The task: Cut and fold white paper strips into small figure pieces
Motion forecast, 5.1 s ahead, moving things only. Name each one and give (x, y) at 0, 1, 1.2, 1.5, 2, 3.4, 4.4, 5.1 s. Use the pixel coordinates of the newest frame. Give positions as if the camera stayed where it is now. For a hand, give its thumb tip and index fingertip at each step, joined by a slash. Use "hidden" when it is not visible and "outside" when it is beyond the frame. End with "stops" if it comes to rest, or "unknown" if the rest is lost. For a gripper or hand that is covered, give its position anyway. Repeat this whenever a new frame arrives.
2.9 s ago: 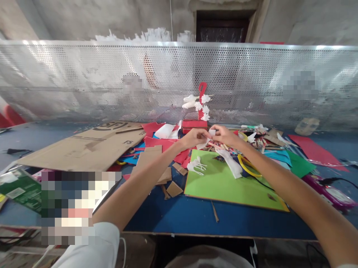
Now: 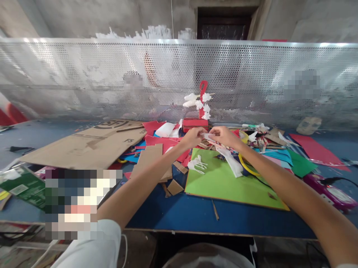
right hand: (209, 136)/(209, 137) (208, 141)/(207, 135) (207, 143)/(205, 138) (209, 140)/(207, 138) (209, 137)/(208, 136) (211, 133)/(210, 136) (209, 133)/(215, 143) (209, 137)/(207, 136)

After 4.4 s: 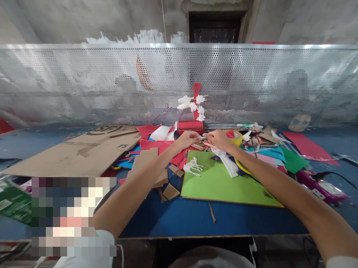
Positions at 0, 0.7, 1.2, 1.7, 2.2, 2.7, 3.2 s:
right hand: (204, 134)/(210, 144) (204, 138)/(202, 138) (204, 137)/(204, 137) (203, 136)/(205, 141) (206, 132)/(210, 139) (203, 139)/(203, 137) (204, 136)/(209, 144)

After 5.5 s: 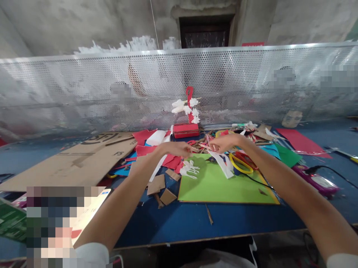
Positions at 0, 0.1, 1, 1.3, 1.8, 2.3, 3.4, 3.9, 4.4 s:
short white paper strip: (215, 156) (215, 155) (211, 147) (204, 145) (201, 144) (198, 146) (202, 142) stops
right hand: (222, 153)/(216, 152) (221, 152)/(216, 151) (211, 145)/(206, 140) (204, 143)/(203, 138) (201, 144)/(201, 140) (200, 146)/(199, 144) (202, 145)/(196, 144) (202, 145)/(200, 146) (202, 140)/(201, 140)

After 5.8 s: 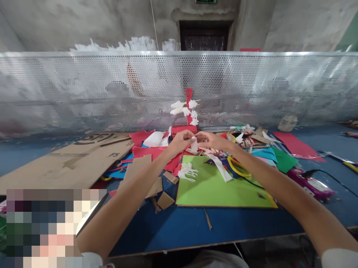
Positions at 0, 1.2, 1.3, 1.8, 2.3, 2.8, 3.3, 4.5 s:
left hand: (197, 139)/(193, 138) (193, 144)/(193, 145) stops
right hand: (198, 146)/(194, 139) (200, 143)/(198, 138) (200, 144)/(198, 138) (197, 145)/(196, 146) (197, 141)/(197, 141) stops

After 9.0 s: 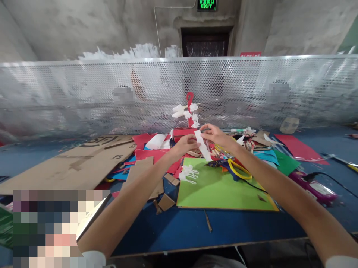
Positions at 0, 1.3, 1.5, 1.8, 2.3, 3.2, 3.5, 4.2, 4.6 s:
long white paper strip: (202, 146) (199, 143) (200, 142) (200, 142) (198, 143) (200, 142) (199, 142) (198, 144) (215, 137)
left hand: (201, 145)/(201, 140) (200, 142)/(196, 145) (200, 143)/(196, 145) (200, 142)/(196, 145) (200, 143)/(197, 145) (202, 145)/(197, 144) (200, 143)/(195, 144) (189, 143)/(189, 145) (179, 141)/(180, 142)
right hand: (202, 136)/(201, 132) (200, 142)/(199, 134) (200, 141)/(200, 134) (200, 141)/(201, 134) (198, 140)/(198, 140) (199, 142)/(200, 138) (199, 142)/(200, 139) (204, 141)/(204, 140) (215, 131)/(216, 130)

